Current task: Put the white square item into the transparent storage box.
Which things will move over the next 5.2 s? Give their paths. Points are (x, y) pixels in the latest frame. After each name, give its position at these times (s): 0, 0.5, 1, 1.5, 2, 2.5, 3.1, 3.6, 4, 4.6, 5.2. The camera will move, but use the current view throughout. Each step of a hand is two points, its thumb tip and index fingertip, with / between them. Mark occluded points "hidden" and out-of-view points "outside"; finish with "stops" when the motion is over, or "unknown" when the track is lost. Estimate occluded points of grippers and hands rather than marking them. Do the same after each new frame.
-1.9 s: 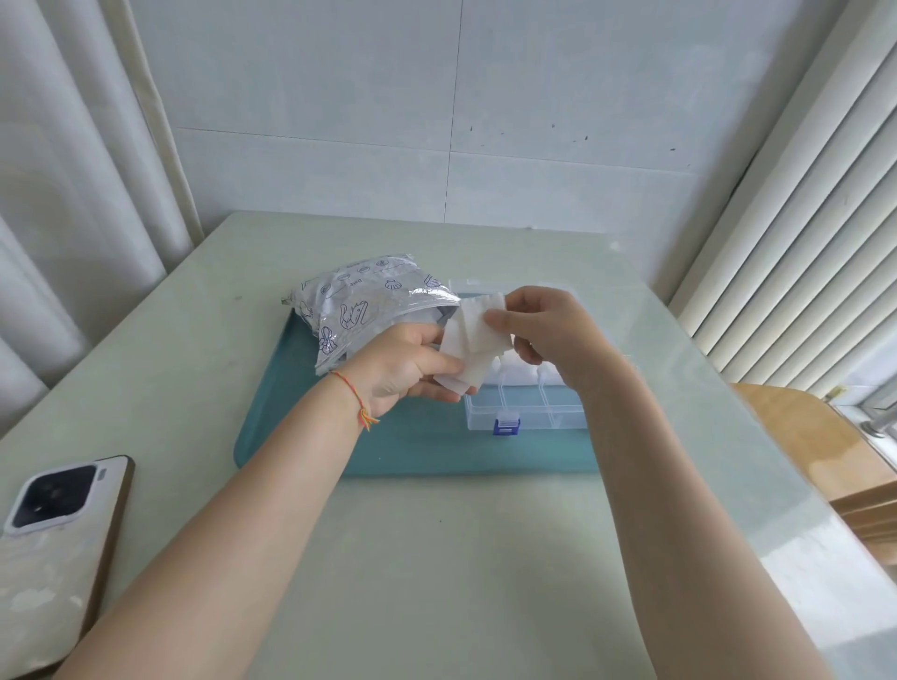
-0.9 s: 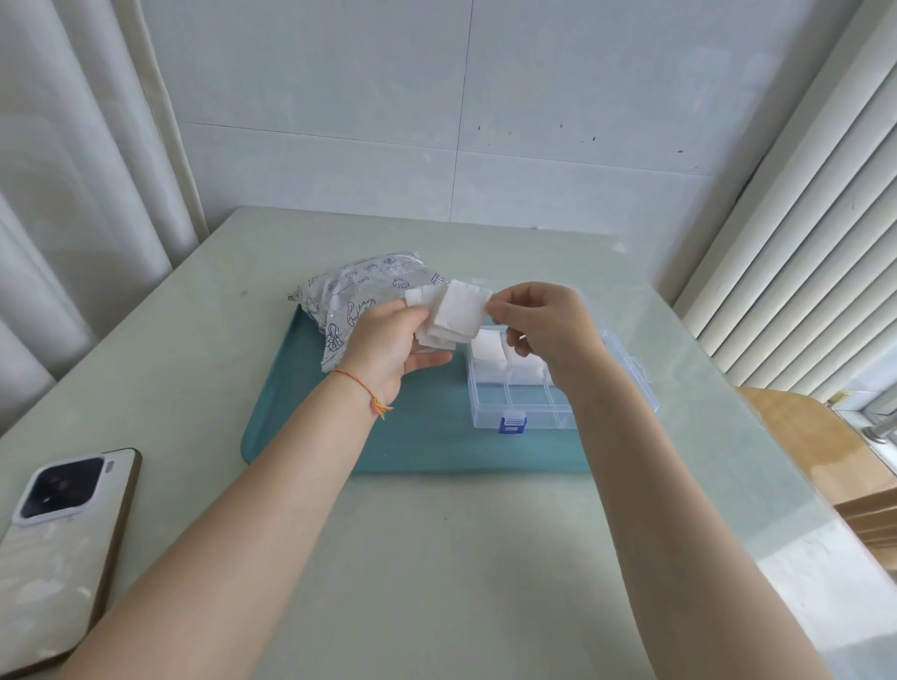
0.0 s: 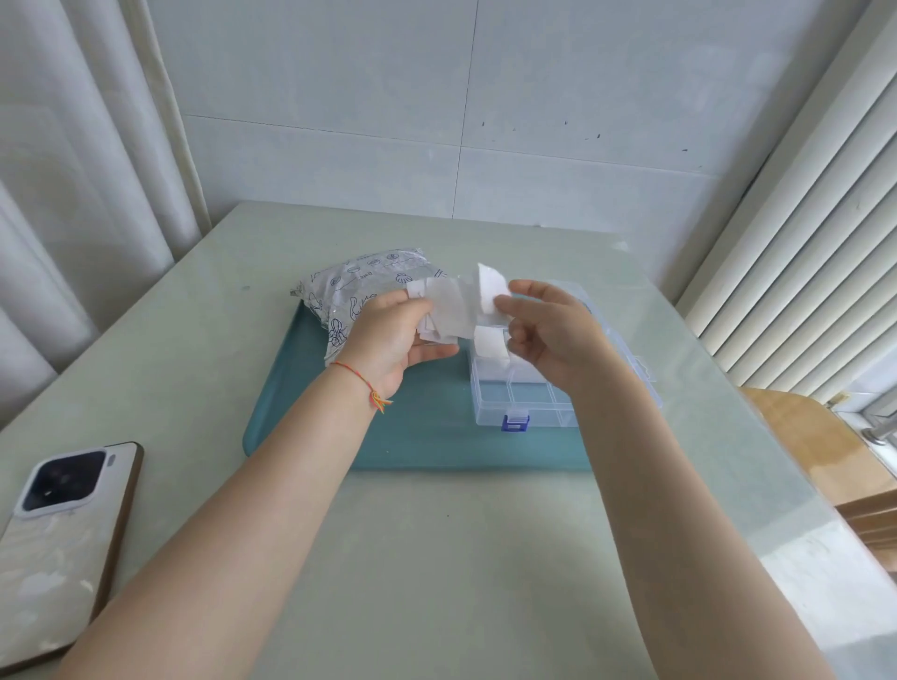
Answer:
stack of white square pads: (457, 304) (457, 319) (454, 330) (447, 343) (444, 336) (449, 343) (450, 326) (463, 325) (466, 340) (448, 346) (442, 350)
left hand: (429, 306)/(447, 300) (456, 303)/(466, 305) (460, 319)/(490, 309) (476, 287)/(493, 302) (464, 279)/(481, 305) (473, 295)/(491, 305) (466, 295)/(482, 299) (455, 286)/(490, 310) (481, 339)/(503, 327) (486, 324)/(495, 311) (489, 306)/(494, 303)
right hand: (497, 304)/(507, 290) (461, 313)/(482, 301) (428, 380)/(446, 278) (424, 396)/(433, 297) (424, 384)/(453, 325) (423, 386)/(448, 315) (482, 319)/(487, 324) (502, 303)/(506, 309) (488, 316)/(501, 322) (424, 376)/(441, 308) (423, 387)/(423, 276)

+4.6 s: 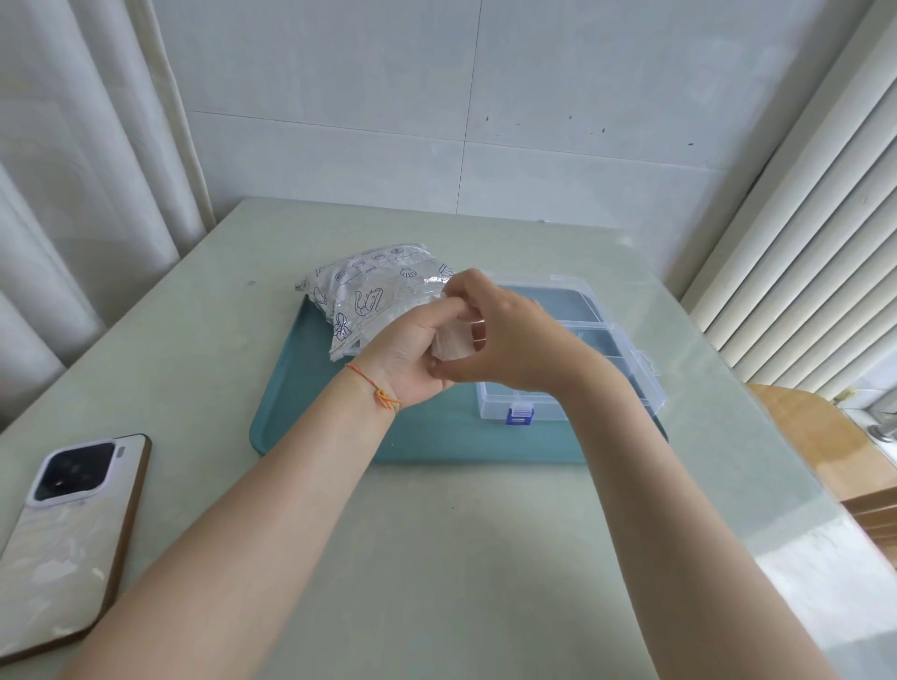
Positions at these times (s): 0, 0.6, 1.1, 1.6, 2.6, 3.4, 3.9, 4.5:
stack of white square pads: (453, 339) (447, 343) (447, 354) (458, 352) (463, 335) (449, 348) (451, 338) (470, 343)
left hand: (491, 317)/(499, 304) (494, 299)/(498, 297) (445, 272)/(496, 294) (435, 263)/(512, 313) (482, 306)/(482, 311) (456, 268)/(481, 306) (438, 265)/(485, 298) (470, 276)/(491, 303)
right hand: (429, 369)/(446, 301) (428, 379)/(428, 269) (431, 329)/(446, 276) (456, 305)/(458, 308) (487, 295)/(477, 287) (442, 335)/(452, 278) (441, 366)/(434, 244) (445, 350)/(452, 237)

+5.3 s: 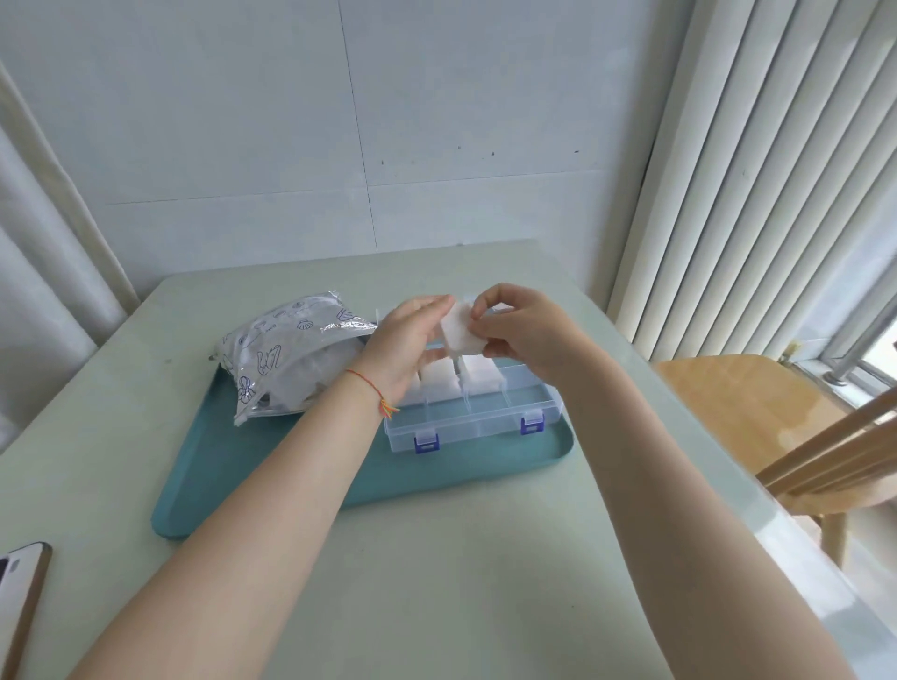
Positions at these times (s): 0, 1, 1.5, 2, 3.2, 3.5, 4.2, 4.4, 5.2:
stack of white square pads: (462, 328) (482, 372) stops
loose bunch of white square pads: hidden hidden hidden hidden (309, 366) (335, 370) (392, 341) (386, 349) (394, 370)
silver patterned foil bag: (292, 352) (292, 352) (292, 352) (299, 348) (289, 346) (282, 347) (274, 348) stops
left hand: (449, 302)/(456, 307) (460, 352)/(457, 378) (426, 330)/(430, 346) (274, 369)/(279, 367) (268, 354)/(273, 355) (289, 359)/(293, 351) (373, 350)/(369, 342) (380, 351)/(380, 347) (382, 365)/(383, 366)
right hand: (478, 329)/(477, 322) (502, 349)/(490, 352) (497, 318)/(486, 321) (363, 362)/(365, 365) (333, 362)/(350, 361) (366, 356)/(368, 363) (405, 338)/(402, 332) (403, 344)/(395, 346) (393, 333)/(394, 344)

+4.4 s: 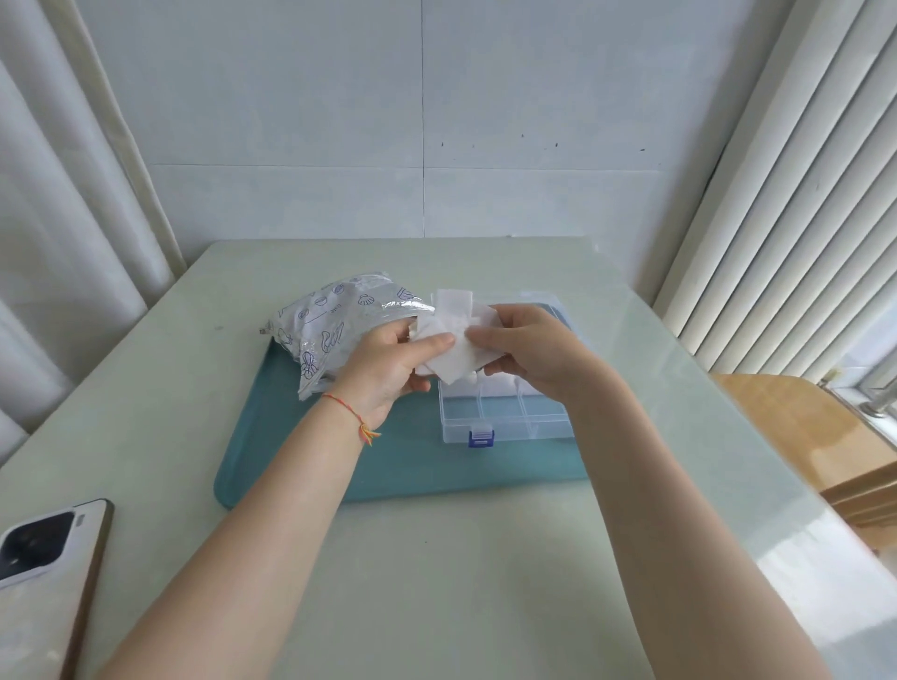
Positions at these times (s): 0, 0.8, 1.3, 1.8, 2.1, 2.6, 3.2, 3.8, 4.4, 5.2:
loose bunch of white square pads: (454, 338) (462, 361) (432, 344) (444, 336) (429, 337) (456, 361) (453, 354) (440, 340) (447, 349) (456, 339)
left hand: (449, 339)/(448, 336) (451, 354)/(452, 356) (426, 332)/(427, 327) (431, 329)/(440, 316) (423, 332)/(423, 321) (442, 346)/(454, 342) (444, 347)/(446, 332) (434, 341)/(443, 327) (438, 334)/(453, 330) (440, 333)/(459, 327)
right hand: (471, 334)/(461, 335) (465, 323)/(464, 334) (516, 283)/(510, 288) (449, 330)/(459, 308) (497, 317)/(497, 306) (465, 344)/(467, 328) (460, 313)/(480, 306) (477, 311)/(471, 319) (474, 325)/(481, 329) (484, 319)/(479, 302)

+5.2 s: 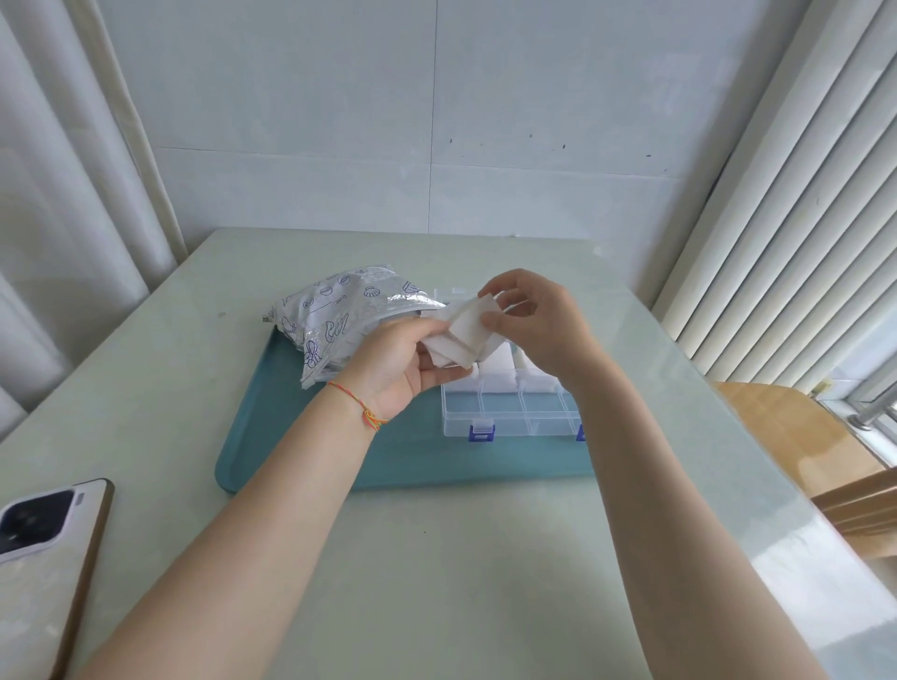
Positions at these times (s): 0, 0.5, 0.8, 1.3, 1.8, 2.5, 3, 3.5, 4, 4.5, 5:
loose bunch of white square pads: (461, 334) (476, 323) (489, 317) (496, 319) (500, 316) (462, 306) (471, 330) (466, 308) (468, 309) (469, 317) (465, 325)
thin stack of white square pads: (474, 322) (537, 285) (553, 330) (545, 344) (535, 360) stops
left hand: (446, 327)/(465, 322) (473, 332)/(475, 317) (491, 325)/(486, 317) (492, 325)/(492, 316) (494, 320)/(490, 313) (455, 316)/(461, 316) (451, 319)/(470, 322) (437, 316)/(456, 314) (449, 302)/(471, 309) (450, 311)/(450, 310) (450, 322)/(461, 317)
right hand: (490, 315)/(486, 298) (557, 293)/(560, 285) (587, 316)/(549, 308) (561, 323)/(548, 316) (544, 340)/(539, 336) (537, 282)/(536, 285) (478, 328)/(484, 323) (504, 295)/(506, 298) (483, 320)/(484, 311) (510, 306)/(506, 316) (480, 324)/(490, 327)

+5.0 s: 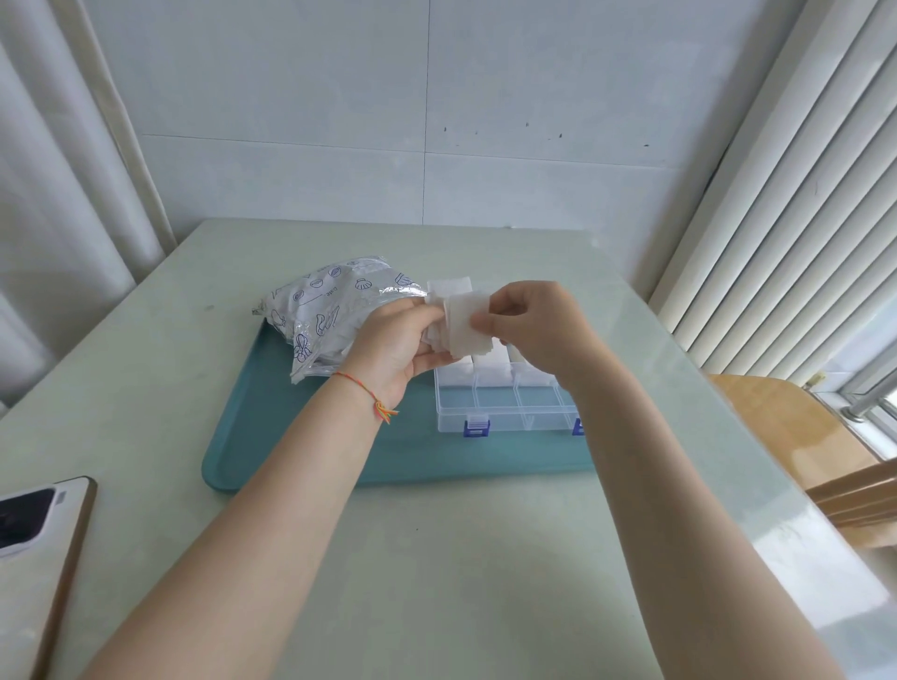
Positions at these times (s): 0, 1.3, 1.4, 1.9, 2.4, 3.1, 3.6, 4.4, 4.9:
loose bunch of white square pads: (458, 318) (449, 309) (443, 311) (461, 316) (470, 309) (475, 311) (477, 307) (458, 317) (467, 302)
right hand: (474, 317)/(484, 320) (501, 294)/(518, 288) (520, 286)/(536, 282) (464, 307)/(488, 303) (481, 299)/(501, 301) (473, 301)/(498, 304) (492, 295)/(516, 304) (463, 306)/(472, 312) (487, 291)/(495, 293)

